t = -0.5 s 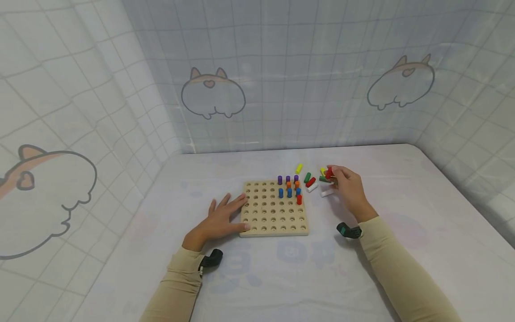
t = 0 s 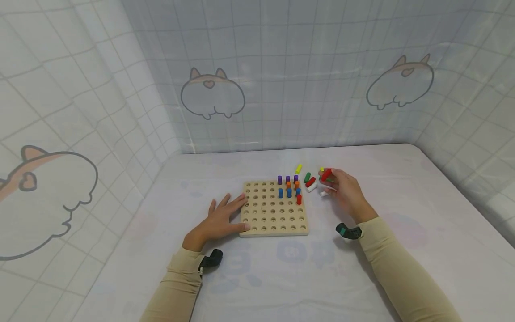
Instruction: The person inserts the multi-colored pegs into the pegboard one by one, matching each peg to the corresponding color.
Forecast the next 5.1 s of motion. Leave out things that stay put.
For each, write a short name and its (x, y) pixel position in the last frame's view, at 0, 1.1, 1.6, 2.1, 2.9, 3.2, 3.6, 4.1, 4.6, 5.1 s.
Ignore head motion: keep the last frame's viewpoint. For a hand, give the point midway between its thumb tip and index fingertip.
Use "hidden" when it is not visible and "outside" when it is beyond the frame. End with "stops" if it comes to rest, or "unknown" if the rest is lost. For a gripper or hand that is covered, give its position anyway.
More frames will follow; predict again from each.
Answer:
red peg: (326, 174) (322, 179) (315, 179) (306, 184) (295, 190) (293, 193) (293, 196) (291, 196) (290, 198) (290, 201)
right hand: (324, 169) (317, 174) (309, 178) (300, 182) (288, 191) (286, 196) (285, 198) (284, 199) (283, 202) (289, 192)

